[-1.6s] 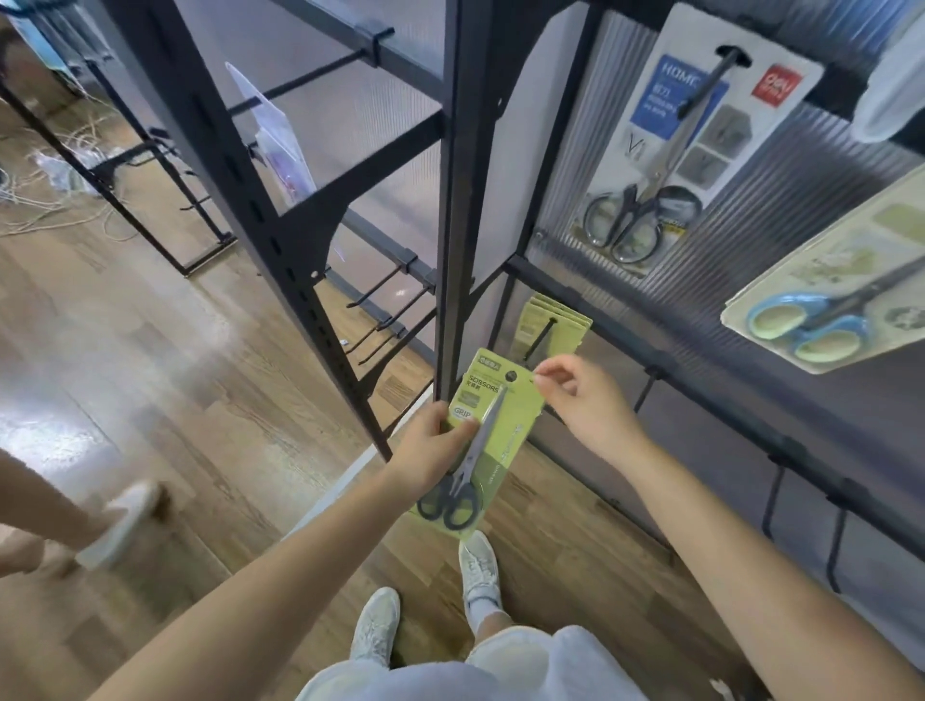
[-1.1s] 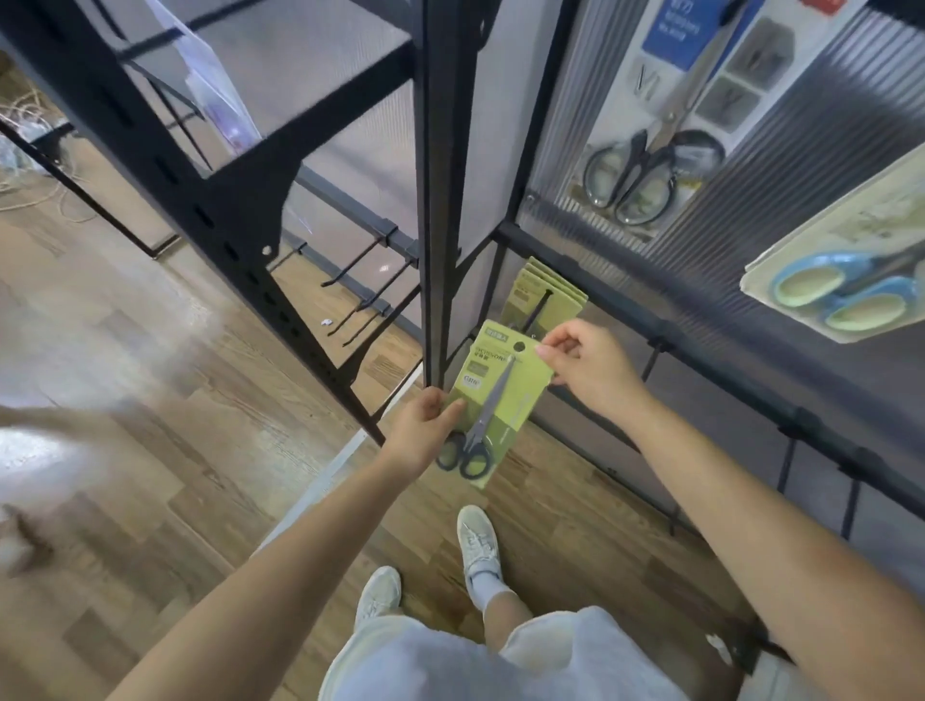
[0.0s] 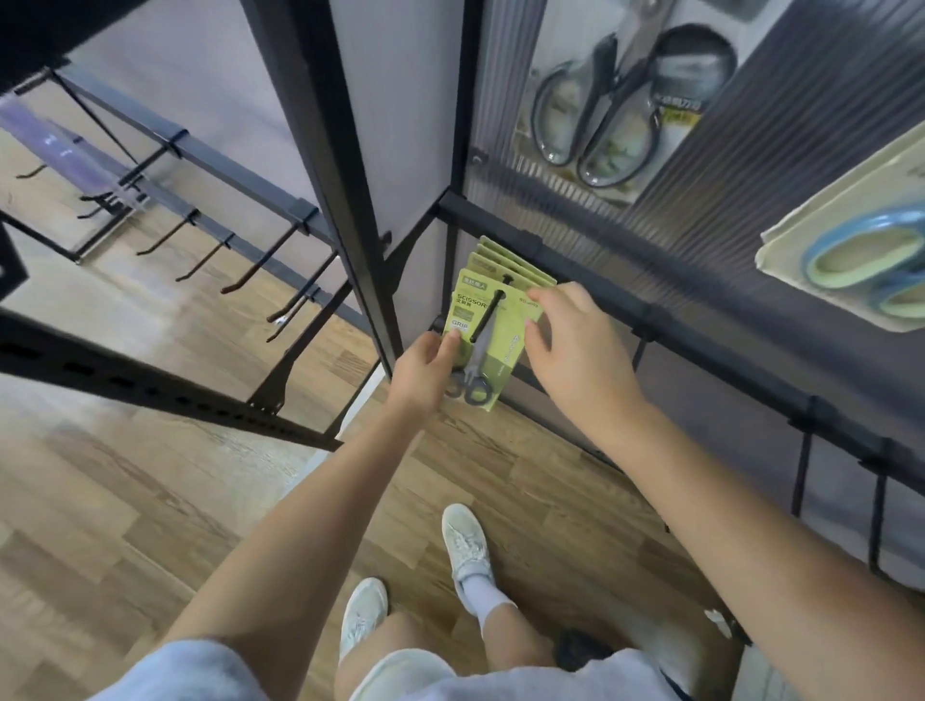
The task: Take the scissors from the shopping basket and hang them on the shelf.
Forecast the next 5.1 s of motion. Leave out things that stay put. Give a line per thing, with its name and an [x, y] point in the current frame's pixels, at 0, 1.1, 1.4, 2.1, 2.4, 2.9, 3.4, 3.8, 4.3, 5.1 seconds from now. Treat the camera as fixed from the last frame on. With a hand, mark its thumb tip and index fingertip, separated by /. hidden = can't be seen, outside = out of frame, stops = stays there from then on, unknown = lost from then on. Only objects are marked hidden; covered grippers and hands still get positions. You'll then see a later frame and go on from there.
scissors in yellow-green pack: [487, 337] [482, 371] stops
right hand: [531, 314]/[527, 287] outside unknown

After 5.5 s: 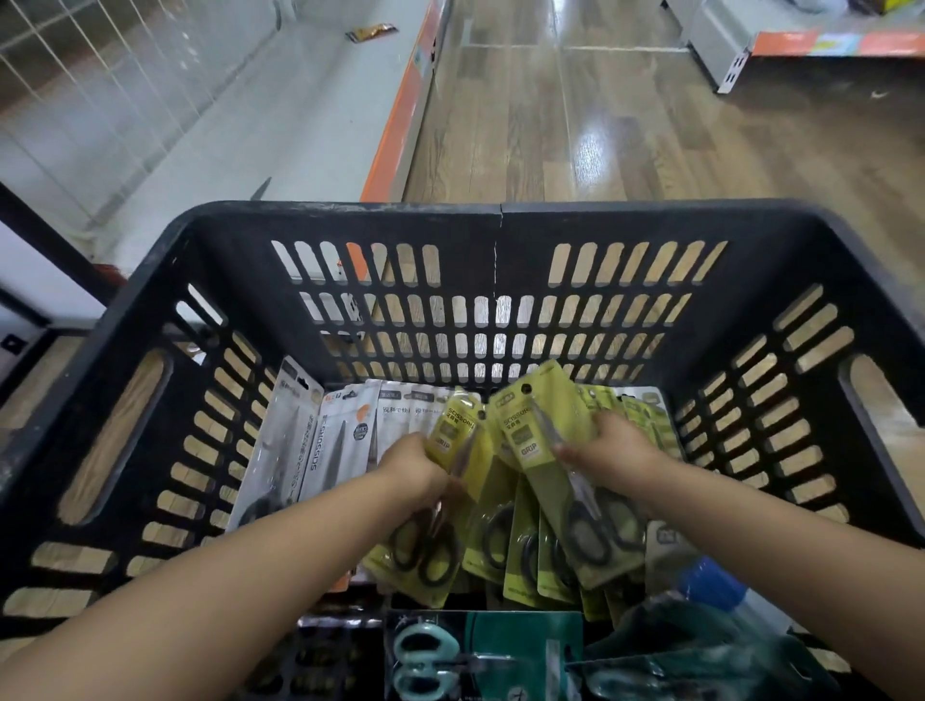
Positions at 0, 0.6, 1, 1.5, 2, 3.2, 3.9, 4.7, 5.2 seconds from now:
scissors in yellow-green pack: [437, 499] [368, 373] [387, 427] [406, 509] hidden hidden hidden hidden hidden
scissors in yellow-green pack: [567, 470] [543, 343] [528, 422] [537, 489] hidden hidden hidden hidden hidden
left hand: [469, 485]/[446, 460] [359, 339]/[372, 343] [387, 403]/[394, 397] [404, 473]/[405, 470] unknown
right hand: [550, 444]/[574, 421] [546, 294]/[532, 304] [529, 382]/[524, 391] [521, 449]/[526, 451] unknown

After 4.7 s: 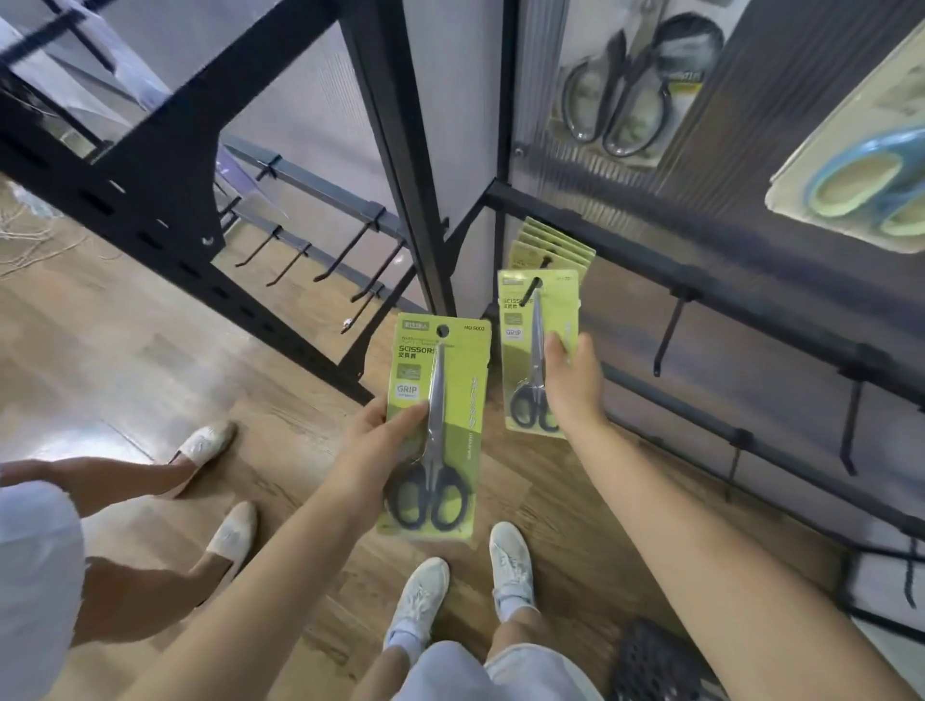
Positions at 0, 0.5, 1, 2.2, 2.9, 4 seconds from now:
scissors in yellow-green pack: [435, 426] [440, 418] [491, 437] [523, 328] [527, 302] hidden
scissors in yellow-green pack: [538, 351] [536, 285] [536, 285] [536, 285] hidden hidden
left hand: [427, 403]/[436, 400] [433, 396]/[439, 393] [483, 419]/[487, 413] [490, 333]/[491, 349] [498, 314]/[489, 301] outside
right hand: [554, 332]/[556, 347] [563, 328]/[571, 322] [544, 351]/[542, 351] [561, 292]/[562, 275] [614, 319]/[627, 277] outside

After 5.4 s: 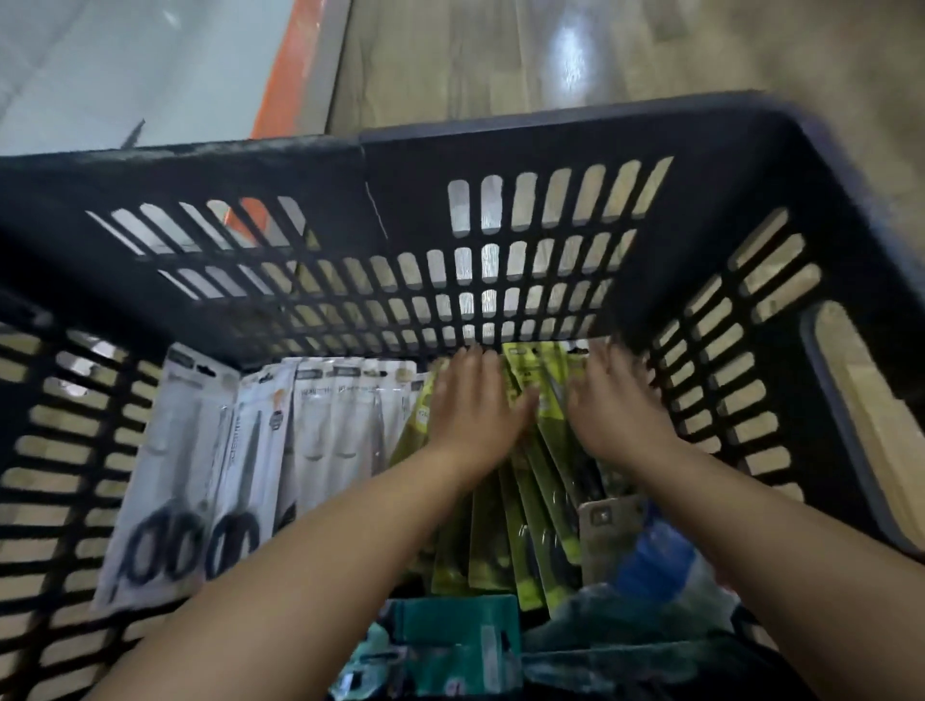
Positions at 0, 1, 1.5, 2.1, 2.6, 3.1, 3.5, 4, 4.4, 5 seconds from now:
scissors in yellow-green pack: hidden [487, 442] [459, 461] [459, 461] [430, 438] [347, 382] [326, 403] [358, 468] outside hidden
scissors in yellow-green pack: [564, 419] [568, 428] [565, 429] [564, 434] [525, 441] [562, 326] [542, 438] [534, 475] hidden hidden
left hand: [536, 380]/[490, 339] [463, 402]/[440, 356] [427, 408]/[392, 391] [429, 431]/[410, 398] [401, 404]/[413, 388] [314, 351]/[337, 324] [311, 370]/[323, 355] [345, 437]/[358, 428] outside unknown
right hand: [568, 375]/[593, 335] [511, 381]/[572, 353] [517, 416]/[561, 379] [520, 422]/[580, 380] [506, 391]/[529, 372] [588, 218]/[537, 250] [549, 354]/[520, 357] [531, 420]/[530, 417] unknown

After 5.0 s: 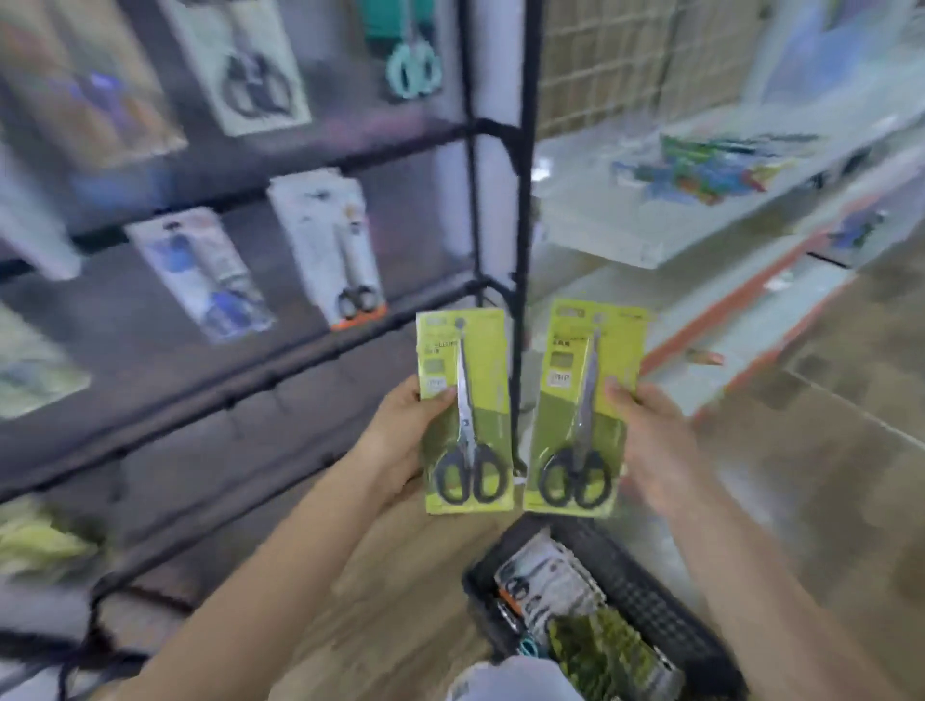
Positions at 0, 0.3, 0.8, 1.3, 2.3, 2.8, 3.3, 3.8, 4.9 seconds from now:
scissors in yellow-green pack: [465, 411] [271, 644] outside outside outside outside outside outside [19, 589]
scissors in yellow-green pack: [585, 408] [416, 595] outside outside [9, 593] [21, 575] outside stops
left hand: [456, 393]/[468, 386] [247, 624]/[261, 612] outside outside outside outside outside outside [24, 615]/[31, 629]
right hand: [602, 382]/[588, 376] [423, 533]/[421, 533] [99, 671]/[136, 643] [8, 624]/[74, 592] [25, 570]/[29, 573] [41, 557]/[57, 559] [41, 556]/[45, 535] outside [15, 545]/[9, 539]

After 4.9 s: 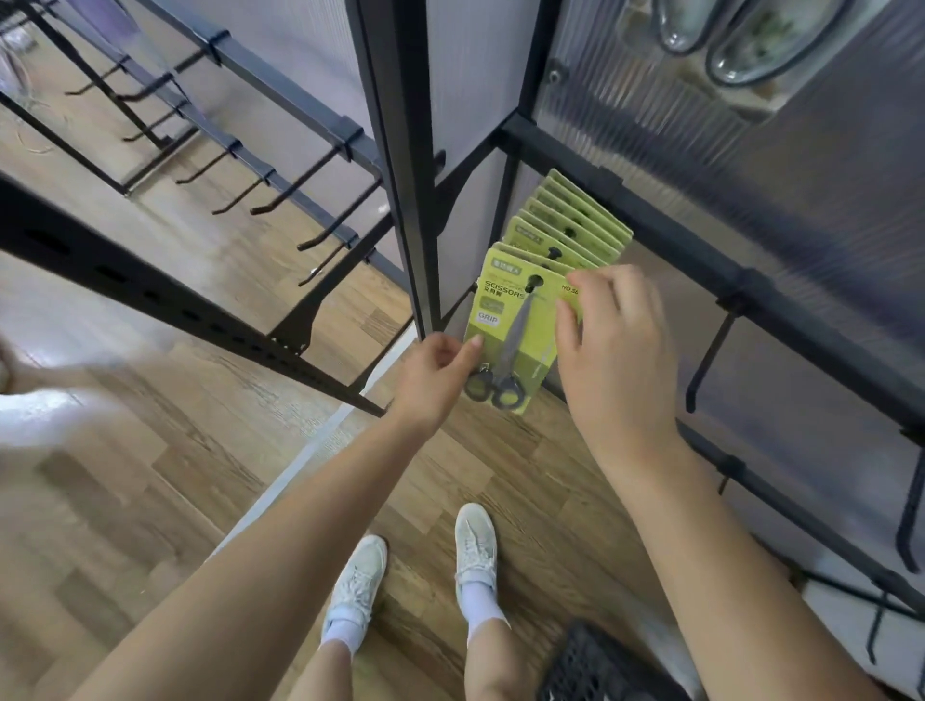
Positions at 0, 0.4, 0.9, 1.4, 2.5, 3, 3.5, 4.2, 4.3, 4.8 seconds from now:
scissors in yellow-green pack: [512, 330] [519, 302] [522, 302] [522, 302] hidden hidden hidden hidden hidden hidden
left hand: [478, 333]/[468, 356] [492, 311]/[479, 293] [528, 367]/[530, 308] unknown
right hand: [573, 300]/[576, 282] [569, 332]/[583, 282] [664, 438]/[743, 360] unknown

